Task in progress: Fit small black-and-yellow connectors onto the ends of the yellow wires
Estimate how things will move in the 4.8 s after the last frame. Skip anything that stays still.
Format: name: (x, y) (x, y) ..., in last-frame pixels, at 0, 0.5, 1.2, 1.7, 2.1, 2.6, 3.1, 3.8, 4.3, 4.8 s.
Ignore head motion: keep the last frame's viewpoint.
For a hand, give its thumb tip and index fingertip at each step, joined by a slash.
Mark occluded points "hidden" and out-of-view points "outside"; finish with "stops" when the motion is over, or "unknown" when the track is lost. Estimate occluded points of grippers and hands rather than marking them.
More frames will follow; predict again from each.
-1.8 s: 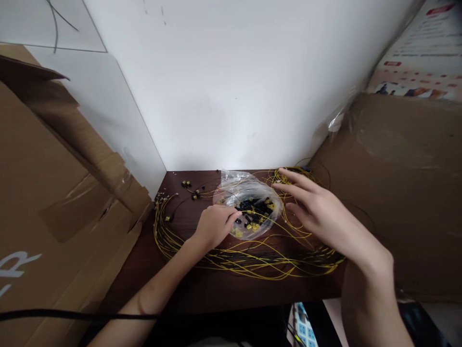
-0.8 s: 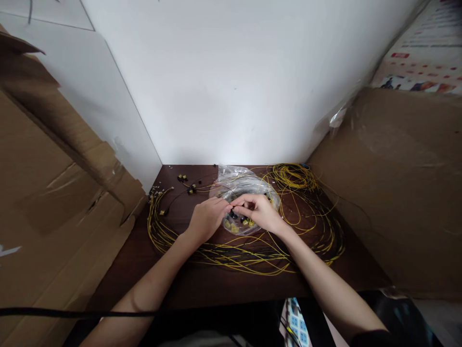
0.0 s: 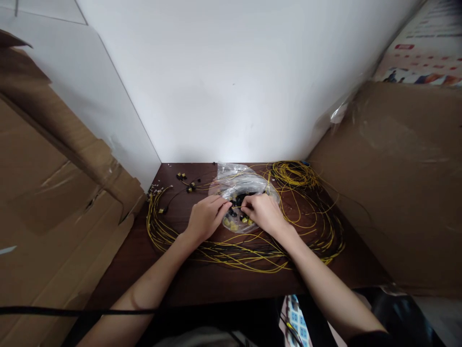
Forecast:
thin yellow wire: (263, 233) (266, 233) (262, 235) (263, 239) (263, 239) (262, 239) (261, 237) (256, 233) (253, 237) (256, 237)
left hand: (229, 205)/(228, 208) (227, 203)/(229, 199) (234, 209)/(233, 206) (230, 202)/(230, 202) stops
right hand: (245, 207)/(244, 208) (240, 201)/(240, 204) (234, 201)/(235, 203) (231, 203)/(233, 206) (232, 204)/(233, 206) (231, 206)/(233, 207) (232, 204)/(234, 206) (258, 190)/(247, 187) (235, 200)/(232, 196) (232, 200)/(234, 205)

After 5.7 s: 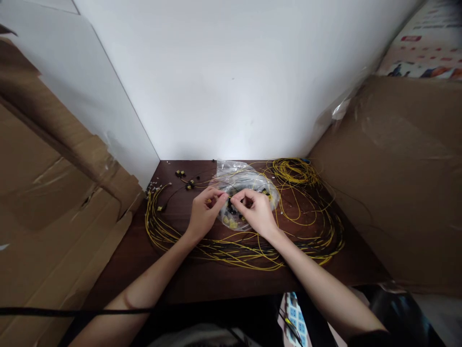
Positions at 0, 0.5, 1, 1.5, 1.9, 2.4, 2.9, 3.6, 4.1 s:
small black connector: (228, 196) (230, 196) (230, 198) (230, 198) (230, 198) (229, 199) (219, 213) (206, 233) (215, 211)
left hand: (227, 196)/(227, 199) (228, 199)/(230, 198) (228, 199)/(229, 198) (228, 200)/(230, 198) (228, 200)/(231, 199) (228, 199)/(229, 202) (219, 196)/(222, 191) (207, 234)/(209, 226) (215, 213)/(216, 212)

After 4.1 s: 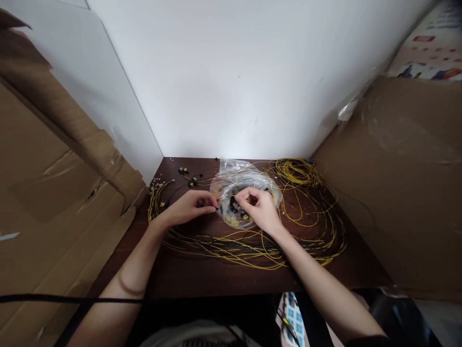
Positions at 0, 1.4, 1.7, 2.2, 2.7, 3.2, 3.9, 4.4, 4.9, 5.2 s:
small black connector: (217, 208) (228, 197) (230, 199) stops
left hand: (217, 210)/(218, 210) (229, 201)/(229, 195) (229, 202)/(234, 196) stops
right hand: (238, 197)/(236, 202) (235, 202)/(236, 207) (236, 203)/(238, 208) (237, 206)/(238, 211) (235, 203)/(239, 208) (236, 204)/(240, 209) (236, 206)/(238, 210) (235, 201)/(239, 206) (238, 202)/(238, 208) (238, 204)/(239, 210)

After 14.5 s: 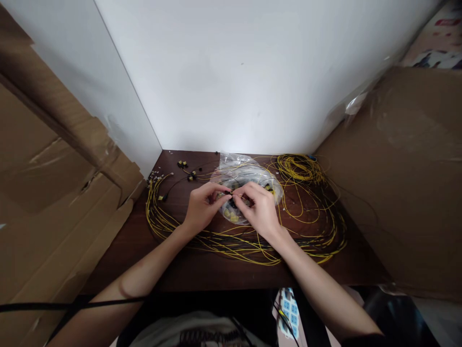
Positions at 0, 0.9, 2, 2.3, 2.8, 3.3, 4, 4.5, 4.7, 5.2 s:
right hand: (239, 196)/(233, 199) (236, 195)/(235, 199) (234, 197)/(233, 199) (236, 196)/(235, 200) (235, 195)/(233, 196) (238, 197)/(236, 192) (236, 198)/(237, 196) (237, 196)/(237, 190) (237, 197)/(237, 191) (237, 195)/(235, 193)

